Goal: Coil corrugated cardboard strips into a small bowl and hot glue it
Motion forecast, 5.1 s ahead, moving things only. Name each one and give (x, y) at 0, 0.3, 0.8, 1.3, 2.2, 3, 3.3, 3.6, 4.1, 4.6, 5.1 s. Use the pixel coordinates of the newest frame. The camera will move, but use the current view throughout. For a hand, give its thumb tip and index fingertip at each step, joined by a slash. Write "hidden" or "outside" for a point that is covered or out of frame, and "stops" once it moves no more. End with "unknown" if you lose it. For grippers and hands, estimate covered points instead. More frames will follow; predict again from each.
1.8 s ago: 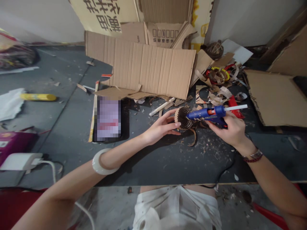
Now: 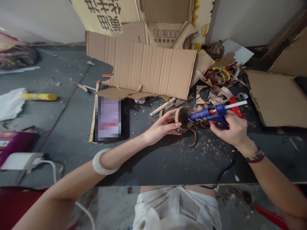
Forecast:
blue hot glue gun: (214, 113) (216, 112) (216, 112) (217, 111) (218, 111) (221, 109) stops
right hand: (212, 122)/(216, 114) (213, 121)/(217, 111) (214, 121)/(218, 112) (214, 120)/(219, 113) (215, 120)/(221, 112) (217, 119)/(222, 109) (218, 119)/(222, 109) (218, 119)/(222, 111) (216, 118)/(222, 108) (218, 119)/(223, 111) (216, 118)/(222, 109)

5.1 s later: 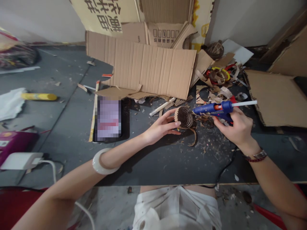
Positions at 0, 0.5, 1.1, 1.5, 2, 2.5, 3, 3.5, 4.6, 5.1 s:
blue hot glue gun: (220, 109) (222, 109) (229, 105) (232, 103) (222, 104) (214, 106) (213, 106) (213, 106) (215, 104) (217, 103)
left hand: (180, 124)/(181, 110) (179, 121)/(180, 111) (177, 117)/(180, 112) (174, 114)/(180, 113) (174, 114)/(181, 115) (175, 113)/(181, 120) stops
right hand: (216, 118)/(222, 108) (216, 117)/(224, 108) (218, 115)/(229, 105) (217, 116)/(239, 101) (217, 118)/(228, 103) (214, 121)/(225, 104) (215, 120)/(220, 104) (217, 119)/(222, 105) (218, 118)/(226, 103) (219, 117)/(227, 101)

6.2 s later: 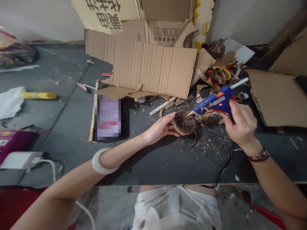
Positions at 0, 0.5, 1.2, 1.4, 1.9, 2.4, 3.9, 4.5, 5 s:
blue hot glue gun: (219, 102) (219, 101) (220, 101) (220, 101) (220, 100) (220, 100) (221, 100) (224, 103) (232, 106)
right hand: (220, 117)/(229, 100) (221, 117)/(230, 100) (222, 115)/(229, 99) (222, 115)/(230, 99) (222, 115)/(229, 98) (223, 115)/(230, 98) (222, 115)/(229, 99) (220, 116)/(232, 101) (220, 112)/(228, 109)

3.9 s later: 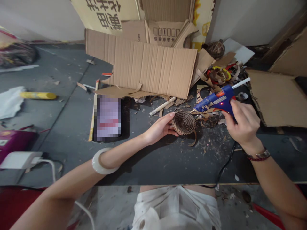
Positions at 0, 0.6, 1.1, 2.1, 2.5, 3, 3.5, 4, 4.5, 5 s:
blue hot glue gun: (221, 100) (223, 103) (232, 106) (214, 121) (212, 123) (211, 125) (210, 126) (208, 125) (212, 123) (211, 123)
left hand: (175, 112)/(181, 120) (175, 113)/(180, 119) (176, 113)/(181, 117) (180, 119)/(182, 112) stops
right hand: (222, 115)/(229, 99) (220, 116)/(232, 101) (220, 113)/(228, 109) (212, 123)/(216, 118) (212, 124)/(216, 120) (211, 126)/(215, 120) (212, 128)/(214, 119) (212, 127)/(213, 117) stops

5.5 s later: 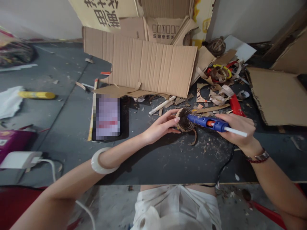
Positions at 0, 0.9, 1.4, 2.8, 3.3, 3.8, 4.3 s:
blue hot glue gun: (210, 123) (213, 120) (214, 120) (217, 118) stops
right hand: (213, 126)/(215, 115) (215, 123)/(217, 114) (216, 122)/(218, 114) (216, 121)/(219, 114) stops

